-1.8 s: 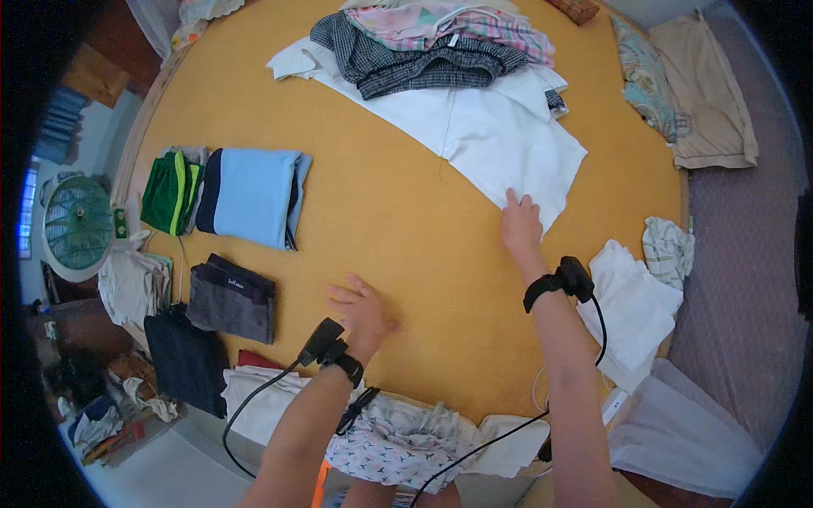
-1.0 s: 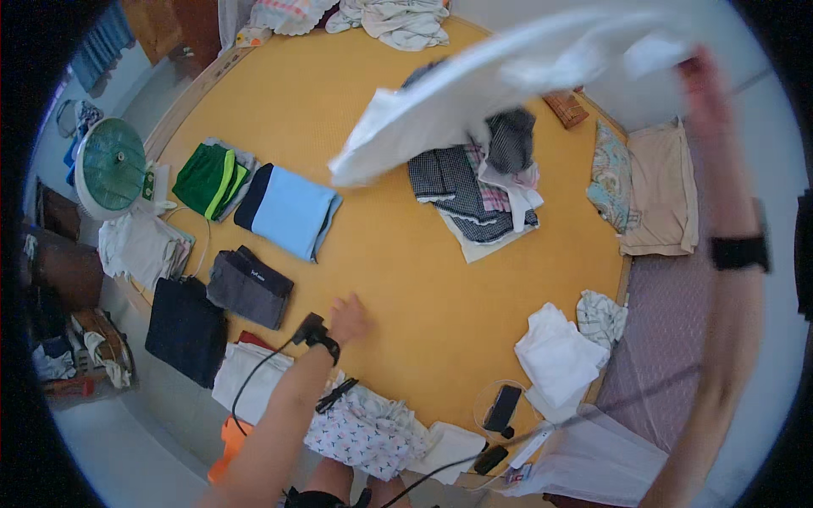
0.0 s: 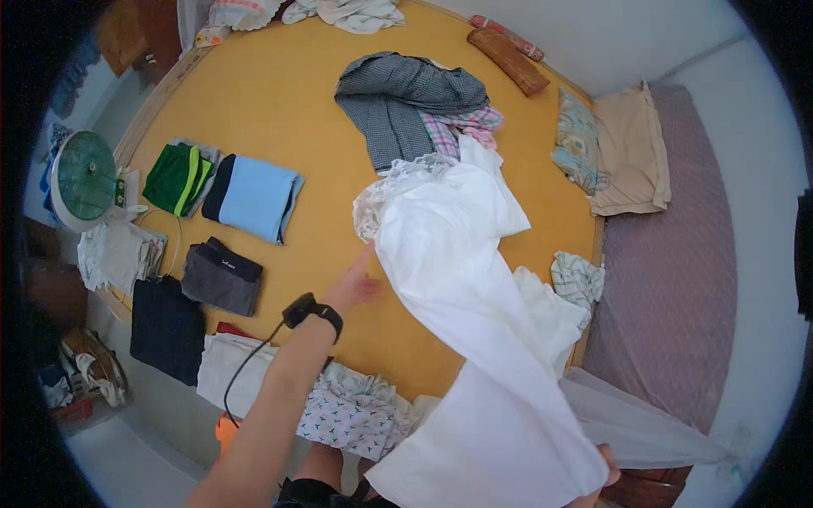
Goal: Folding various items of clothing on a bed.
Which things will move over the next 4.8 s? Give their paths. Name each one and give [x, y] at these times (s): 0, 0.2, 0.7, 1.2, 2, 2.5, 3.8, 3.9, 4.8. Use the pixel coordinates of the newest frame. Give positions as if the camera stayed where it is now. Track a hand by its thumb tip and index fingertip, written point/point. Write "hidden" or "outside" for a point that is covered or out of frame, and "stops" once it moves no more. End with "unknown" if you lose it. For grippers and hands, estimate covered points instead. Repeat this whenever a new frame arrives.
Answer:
white trousers: [470, 311] [453, 293] [379, 266] [371, 270] [411, 292] [402, 284] [446, 259] [457, 262] [621, 485]
left hand: [373, 248]/[375, 270] [400, 215]/[404, 208] [314, 342]/[326, 325] [373, 360]/[359, 350] [353, 288]/[362, 276] [338, 234]/[323, 216] [276, 254]/[275, 244] [289, 246]/[288, 233] unknown
right hand: [582, 460]/[574, 459] [543, 421]/[539, 416] [430, 417]/[426, 403] [421, 341]/[430, 322] [409, 340]/[417, 314] [490, 284]/[492, 279] [560, 172]/[561, 139] [587, 159]/[586, 125] unknown

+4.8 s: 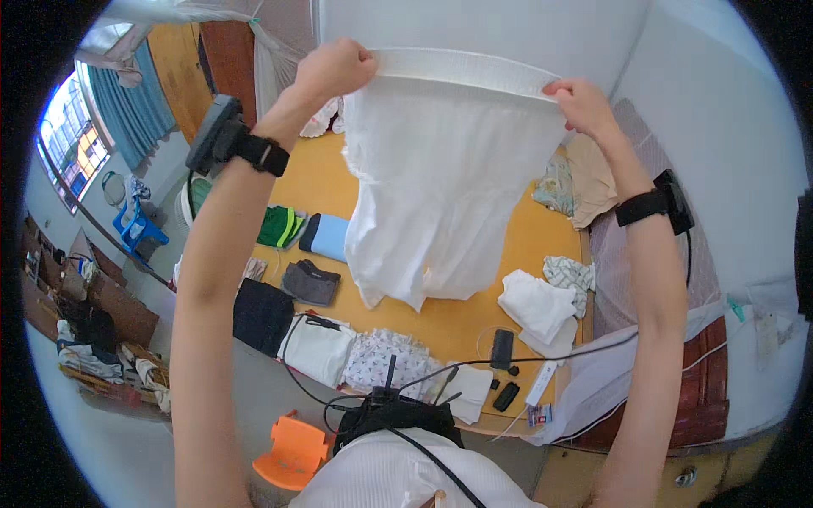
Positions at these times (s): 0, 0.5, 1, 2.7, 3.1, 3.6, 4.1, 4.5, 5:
white trousers: [438, 178] [445, 214] [460, 148] [434, 201] [427, 200] [430, 213] [451, 194] [432, 181] [460, 166]
left hand: [367, 64]/[362, 66] [361, 135]/[347, 121] [362, 29]/[365, 10] [327, 173]/[334, 156] [364, 194]/[370, 108] [373, 151]/[428, 146] [464, 72]/[459, 72] [453, 81]/[488, 41] [441, 26]/[422, 27]
right hand: [559, 94]/[545, 94] [537, 117]/[553, 133] [586, 52]/[585, 36] [529, 105]/[517, 86] [480, 91]/[468, 81] [515, 106]/[508, 98] [486, 127]/[485, 101] [495, 99]/[480, 58] [514, 41]/[514, 21]

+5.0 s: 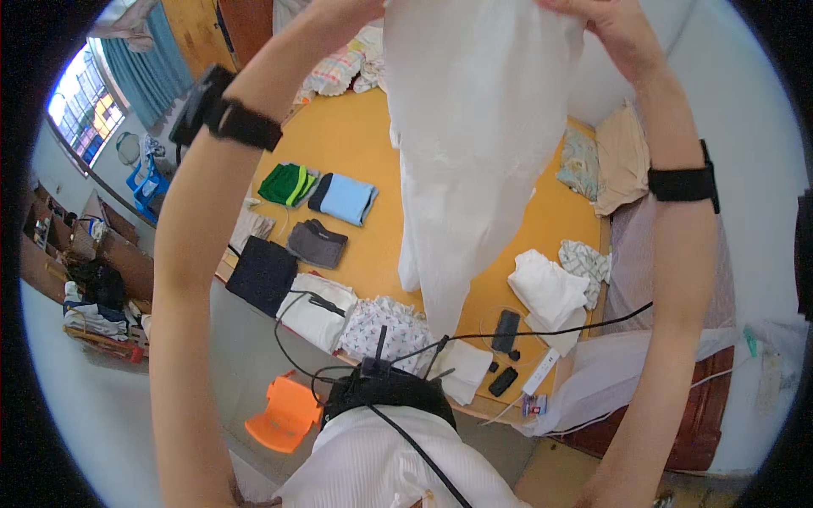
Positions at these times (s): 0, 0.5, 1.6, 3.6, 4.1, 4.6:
white trousers: [470, 133] [532, 149] [522, 120] [516, 142] [488, 98] [522, 94]
left hand: outside outside [458, 153]/[460, 172] [433, 103]/[433, 106] [410, 65]/[412, 64] [373, 89]/[375, 78]
right hand: outside outside outside outside/[643, 1] unknown

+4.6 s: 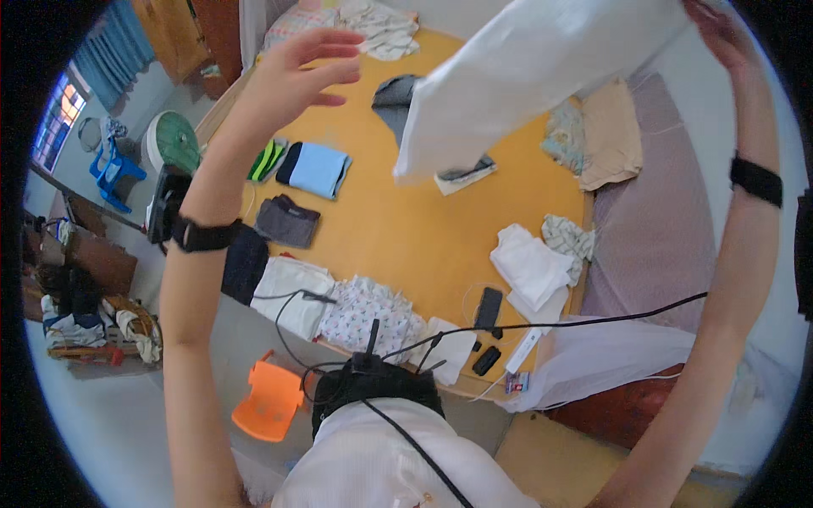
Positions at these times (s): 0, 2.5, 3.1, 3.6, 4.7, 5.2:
white trousers: [533, 70] [553, 141] [548, 112] [532, 110] [475, 139] [447, 155]
left hand: [357, 57]/[359, 41] [434, 181]/[421, 163] [432, 151]/[418, 126] [386, 124]/[381, 106] [488, 16]/outside outside

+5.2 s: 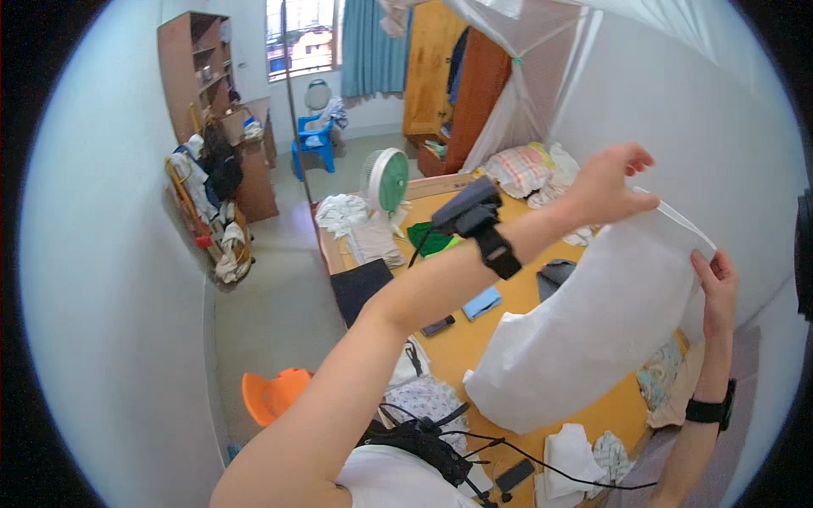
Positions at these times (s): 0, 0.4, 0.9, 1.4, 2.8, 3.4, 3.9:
white trousers: [597, 317] [585, 332] [583, 354] [545, 369] [530, 373] [531, 372] [522, 369]
left hand: [655, 213]/[651, 171] [633, 252]/[648, 230] [580, 260]/[599, 247] [521, 276]/[528, 249] [477, 282]/[472, 254] [474, 285]/[472, 258] [470, 271]/[472, 239]
right hand: [695, 254]/[695, 249] [660, 266]/[663, 258] [524, 487]/[516, 488] [403, 503]/[386, 497] [409, 501]/[391, 497] [416, 501]/[398, 497] [405, 503]/[388, 498]

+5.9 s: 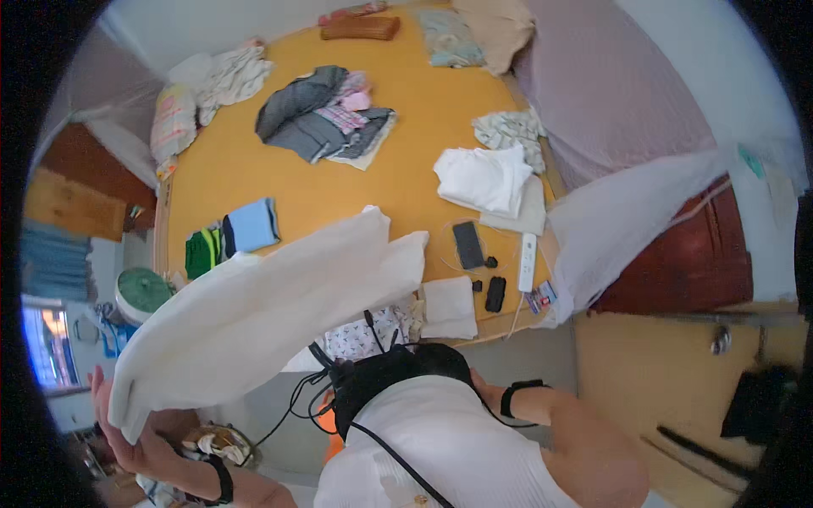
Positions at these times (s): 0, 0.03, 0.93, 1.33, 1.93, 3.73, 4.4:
white trousers: [267, 311] [260, 315] [224, 265] [240, 178] [238, 106] outside [421, 140]
left hand: [124, 407]/[101, 384] [127, 410]/[103, 384] [105, 302]/[89, 277] [93, 130]/[91, 106] [150, 240]/[159, 242] [362, 13]/[367, 14] [342, 258]/[323, 250]
right hand: [470, 366]/[459, 374] [470, 366]/[459, 373] [479, 283]/[474, 283] [112, 112]/[101, 52] unknown

